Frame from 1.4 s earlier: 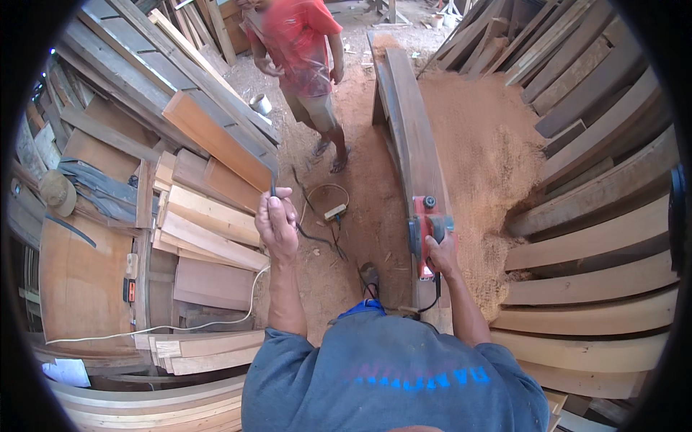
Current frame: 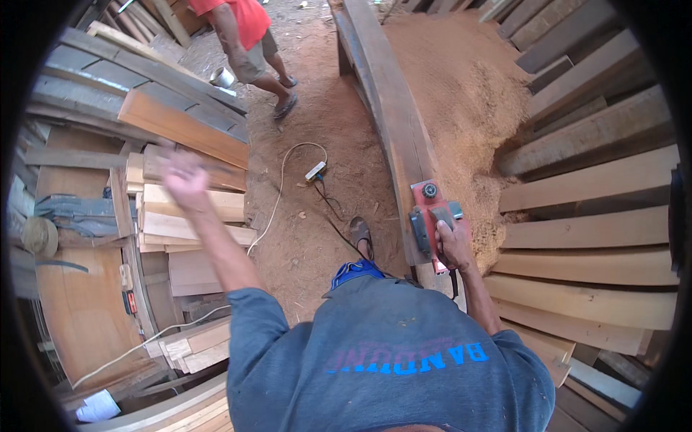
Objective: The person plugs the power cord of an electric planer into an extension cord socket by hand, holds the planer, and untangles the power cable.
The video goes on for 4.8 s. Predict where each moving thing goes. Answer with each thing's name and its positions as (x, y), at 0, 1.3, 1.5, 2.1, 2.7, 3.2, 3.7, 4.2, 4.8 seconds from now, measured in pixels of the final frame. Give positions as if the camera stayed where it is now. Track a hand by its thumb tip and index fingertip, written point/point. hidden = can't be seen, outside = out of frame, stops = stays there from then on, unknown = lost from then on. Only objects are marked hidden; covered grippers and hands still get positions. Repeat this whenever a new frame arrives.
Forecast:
red electric planer: (435, 225) (428, 195) (441, 209) (443, 226) (436, 221) (420, 200) stops
black power cord: (335, 227) (336, 240) (338, 230) (208, 81) (325, 246) (342, 255) (346, 242) (345, 244) (354, 260)
left hand: (171, 167)/(176, 150) (332, 256)/(327, 254) (343, 237)/(338, 235) (191, 105)/(206, 85) (319, 252)/(323, 254) (334, 267)/(335, 271) (343, 258)/(346, 257) (343, 269)/(344, 271) (344, 275)/(341, 276)
right hand: (442, 223)/(439, 232) (435, 196)/(430, 204) (443, 210)/(439, 217) (450, 225)/(446, 229) (442, 215)/(436, 221) (426, 198)/(422, 206) (425, 185)/(417, 189) (427, 186)/(419, 193) (429, 185)/(421, 193)

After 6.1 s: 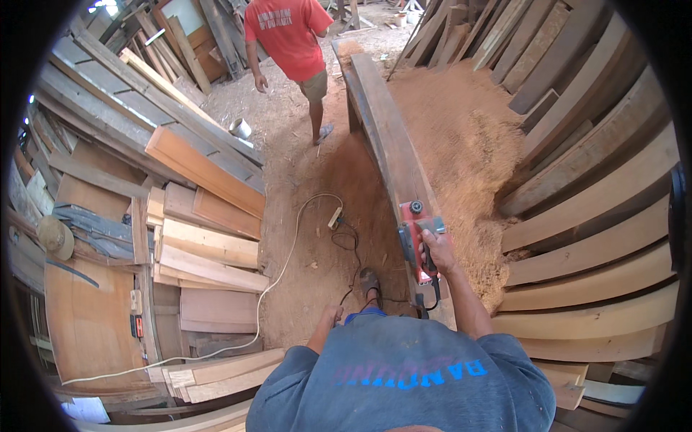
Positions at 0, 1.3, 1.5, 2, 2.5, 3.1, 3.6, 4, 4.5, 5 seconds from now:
red electric planer: (421, 240) (422, 239) (421, 240) (421, 239) (422, 239) (421, 241) (420, 240) (415, 255) (400, 192) (436, 269)
black power cord: (350, 289) (342, 309) (331, 299) (326, 296) (306, 275) (301, 304) (326, 305) (335, 306) (340, 298) (345, 298)
left hand: (341, 309)/(342, 311) (325, 308)/(326, 310) (314, 302)/(316, 302) (320, 307)/(322, 304) (241, 264)/(240, 258) (298, 295)/(299, 297) (325, 314)/(327, 315) (331, 320)/(333, 321) (337, 309)/(338, 311) (343, 308)/(343, 311)
right hand: (426, 230)/(421, 239) (428, 230)/(424, 238) (427, 230)/(423, 239) (426, 230)/(422, 238) (425, 229)/(421, 237) (428, 228)/(424, 235) (431, 227)/(425, 237) (424, 247)/(420, 257) (401, 177)/(400, 188) (440, 273)/(439, 281)

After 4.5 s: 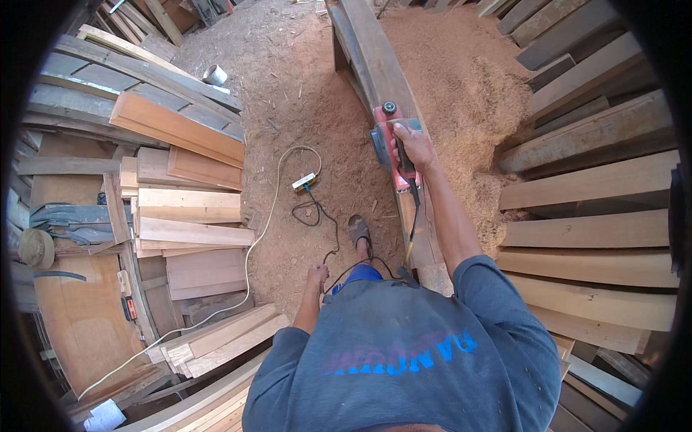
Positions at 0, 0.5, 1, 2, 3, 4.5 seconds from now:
red electric planer: (396, 144) (434, 234) (436, 229) (427, 203) stops
black power cord: (329, 254) (334, 253) (338, 244) (329, 239) (319, 239) (310, 209)
left hand: (326, 266)/(328, 268) (332, 264)/(332, 268) (331, 251)/(331, 253) (398, 279)/(403, 279) (402, 292)/(405, 285) (356, 228)/(352, 225)
right hand: (397, 127)/(395, 139) (439, 239)/(437, 247) (445, 230)/(442, 238) (432, 197)/(427, 199) (437, 196)/(432, 203) (437, 209)/(444, 200)

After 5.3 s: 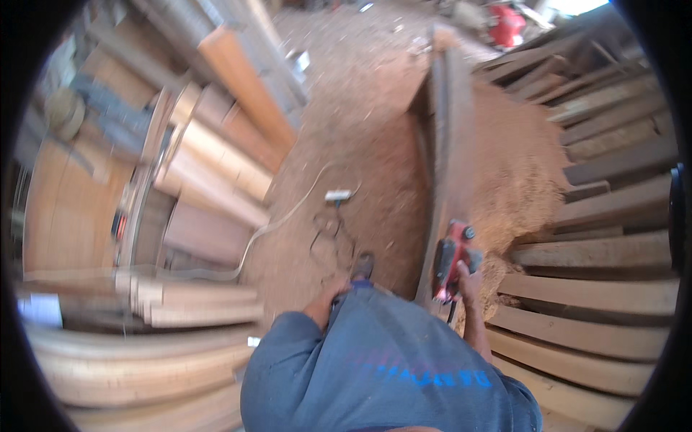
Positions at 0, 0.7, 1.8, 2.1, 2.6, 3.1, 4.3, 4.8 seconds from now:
black power cord: (333, 240) (322, 254) (330, 239) (337, 243) (318, 248) (286, 209) (385, 260) (333, 238)
left hand: (352, 289)/(347, 284) (361, 261)/(358, 257) (256, 220)/(263, 215) (343, 231)/(348, 232) (281, 215)/(310, 204) (182, 116)/(180, 121) (405, 301)/(412, 299) (287, 191)/(306, 188)
right hand: (461, 262)/(465, 262) (371, 253)/(374, 246) (393, 267)/(391, 258) (368, 233)/(367, 229) (350, 256)/(336, 258) (410, 241)/(407, 232) (405, 247)/(394, 251) (390, 305)/(380, 305)

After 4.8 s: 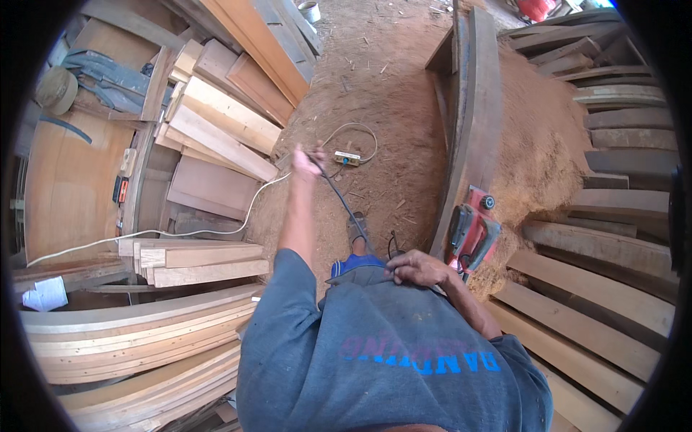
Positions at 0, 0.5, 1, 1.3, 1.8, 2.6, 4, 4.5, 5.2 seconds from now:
red electric planer: (474, 229) (474, 229) (474, 229) (471, 230) (470, 228) (470, 223) (470, 223) (468, 222) (464, 218)
black power cord: (341, 198) (300, 156) (329, 222) (333, 218) (317, 207) (322, 236) (317, 206) (327, 239) (320, 229)
extension socket with white lead: (347, 158) (302, 121) (343, 162) (343, 162) (349, 161) (335, 166) (311, 134) (336, 176) (336, 176)
left hand: (292, 146)/(313, 144) (206, 87)/(225, 86) (325, 229)/(327, 234) (327, 224)/(329, 231) (282, 172)/(286, 171) (304, 211)/(305, 216) (282, 182)/(282, 192) (313, 218)/(312, 221) (275, 204)/(276, 203)
right hand: (399, 274)/(389, 273) (486, 209)/(482, 203) (491, 217)/(499, 209) (483, 229)/(491, 224) (492, 222)/(480, 226) (489, 220)/(479, 221) (489, 214)/(479, 222) stops

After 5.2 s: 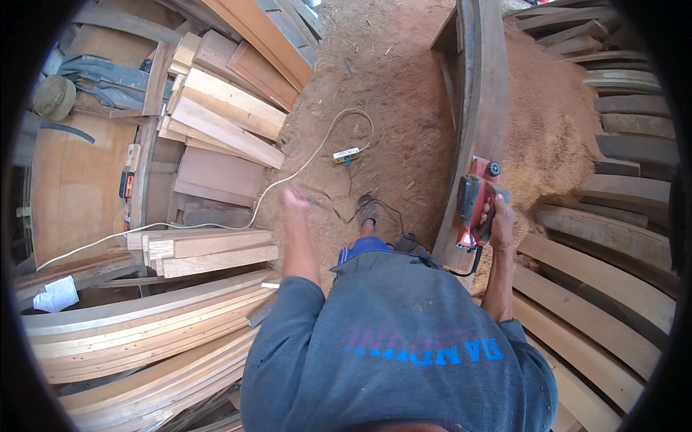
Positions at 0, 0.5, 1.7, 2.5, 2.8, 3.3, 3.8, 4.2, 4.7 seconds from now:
black power cord: (333, 207) (328, 191) (343, 196) (344, 223) (340, 225) (331, 229) (339, 186) (349, 218) (361, 203)
extension socket with white lead: (346, 154) (332, 117) (354, 150) (354, 150) (354, 150) (354, 150) (352, 124) (356, 144) (360, 144)
left hand: (289, 181)/(290, 180) (302, 157)/(303, 164) (305, 163)/(311, 167) (334, 197)/(335, 203) (329, 195)/(332, 197) (318, 183)/(321, 188) (314, 161)/(314, 166) (337, 197)/(339, 198) (348, 170)/(356, 164)
right hand: (501, 197)/(492, 202) (502, 199)/(492, 205) (500, 204)/(489, 206) (502, 200)/(493, 206) (500, 202)/(491, 207) (502, 197)/(492, 202) (496, 198)/(487, 204) (504, 199)/(493, 205) (499, 193)/(502, 191)

